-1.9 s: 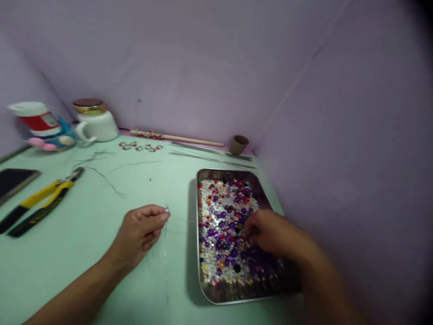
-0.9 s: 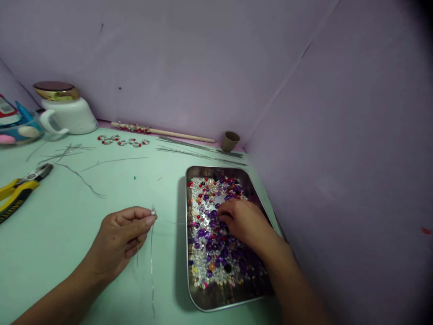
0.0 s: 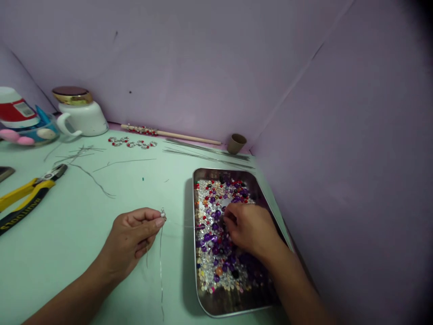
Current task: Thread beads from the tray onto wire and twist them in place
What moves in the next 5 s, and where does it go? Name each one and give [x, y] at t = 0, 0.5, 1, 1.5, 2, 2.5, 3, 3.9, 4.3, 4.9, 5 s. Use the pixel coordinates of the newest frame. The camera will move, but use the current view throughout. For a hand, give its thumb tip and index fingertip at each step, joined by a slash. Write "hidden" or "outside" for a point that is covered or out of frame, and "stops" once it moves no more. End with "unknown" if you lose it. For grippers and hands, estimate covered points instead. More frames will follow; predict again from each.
thin silver wire with clear bead cluster: [163, 217] [163, 218] [74, 239] outside outside outside outside outside outside [74, 266] [86, 267]
small clear bead: [224, 215] [229, 233] outside outside outside outside outside outside outside outside outside
left hand: [165, 218]/[163, 222] [165, 219]/[163, 223] [84, 239]/[76, 243] [4, 274]/outside outside outside outside outside unknown
right hand: [228, 220]/[228, 222] [232, 239]/[230, 239] outside outside outside outside outside outside outside outside outside

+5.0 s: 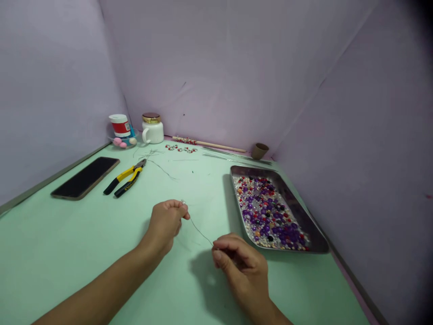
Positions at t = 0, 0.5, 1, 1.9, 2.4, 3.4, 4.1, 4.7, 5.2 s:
thin silver wire with clear bead cluster: [184, 205] [190, 209] [188, 207] [211, 235] [212, 234] [219, 233] [222, 232] [217, 231] [213, 227]
small clear bead: [214, 246] [223, 247] [221, 244] hidden hidden hidden hidden hidden hidden
left hand: [189, 207]/[185, 213] [195, 209]/[191, 217] [196, 207]/[191, 215] [212, 238]/[207, 241] [216, 237]/[208, 241] [224, 230]/[219, 248] [226, 238]/[223, 252] [220, 234]/[219, 239] [220, 228]/[215, 235]
right hand: [216, 252]/[214, 248] [226, 252]/[230, 265] [226, 250]/[219, 249] [243, 252]/[233, 242] [217, 247]/[212, 240] [225, 246]/[221, 245] [230, 244]/[224, 244] [223, 243]/[217, 244] [222, 248]/[218, 258]

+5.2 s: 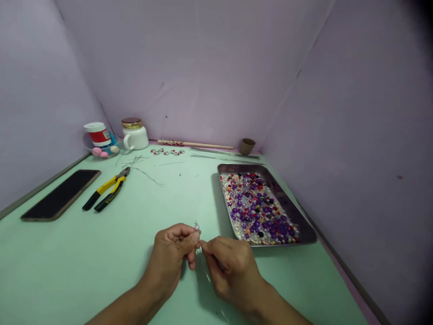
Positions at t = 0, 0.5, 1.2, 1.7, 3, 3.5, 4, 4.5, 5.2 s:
thin silver wire with clear bead cluster: [198, 233] [199, 232] [207, 243] [210, 240] [211, 241] [205, 249] [204, 248] [206, 251] [205, 247]
left hand: [204, 233]/[199, 242] [204, 231]/[197, 245] [213, 245]/[209, 256] [210, 246]/[216, 259] [203, 252]/[207, 249] [203, 266]/[205, 248] [205, 255]/[202, 258] [205, 255]/[206, 267] [205, 251]/[205, 253]
right hand: [209, 254]/[204, 265] [205, 263]/[201, 269] [201, 250]/[207, 242] [205, 241]/[210, 239] [204, 248]/[213, 240] [199, 258]/[206, 251] [197, 260]/[205, 250] [202, 259]/[206, 251] [202, 252]/[206, 247]

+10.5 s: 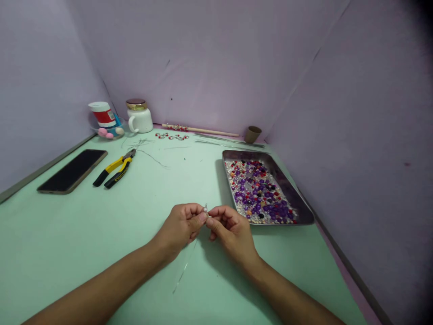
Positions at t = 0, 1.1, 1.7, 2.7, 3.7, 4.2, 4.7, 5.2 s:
thin silver wire with clear bead cluster: [206, 214] [210, 223] [208, 220] [214, 226] [207, 218] stops
left hand: [209, 215]/[205, 222] [205, 229]/[204, 240] [204, 223]/[204, 234] [211, 230]/[209, 243] [208, 223]/[207, 229] [205, 224]/[203, 231] stops
right hand: [206, 218]/[208, 217] [211, 217]/[215, 226] [208, 219]/[210, 224] [214, 213]/[217, 226] [205, 223]/[209, 223] [206, 226]/[205, 223] [206, 224]/[205, 223] [208, 221]/[209, 228]

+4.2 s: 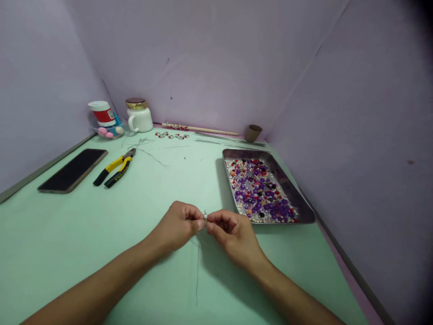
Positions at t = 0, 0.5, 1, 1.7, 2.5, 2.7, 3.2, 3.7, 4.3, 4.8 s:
thin silver wire with clear bead cluster: [205, 218] [206, 218] [208, 218] [209, 219] [207, 216] [204, 212] [199, 204] [204, 213] [204, 210] [202, 207]
left hand: [206, 223]/[204, 230] [207, 222]/[204, 227] [207, 223]/[204, 230] [209, 224]/[204, 231] [211, 223]/[205, 228] [209, 216]/[203, 221] [202, 207]/[196, 211] [208, 215]/[202, 219] [207, 212]/[202, 217] [206, 211]/[201, 214]
right hand: [207, 225]/[205, 222] [207, 224]/[205, 222] [209, 220]/[209, 227] [210, 217]/[211, 227] [208, 218]/[211, 224] [209, 217]/[208, 220] [216, 227]/[213, 238] [225, 216]/[220, 215] [220, 231]/[211, 233] unknown

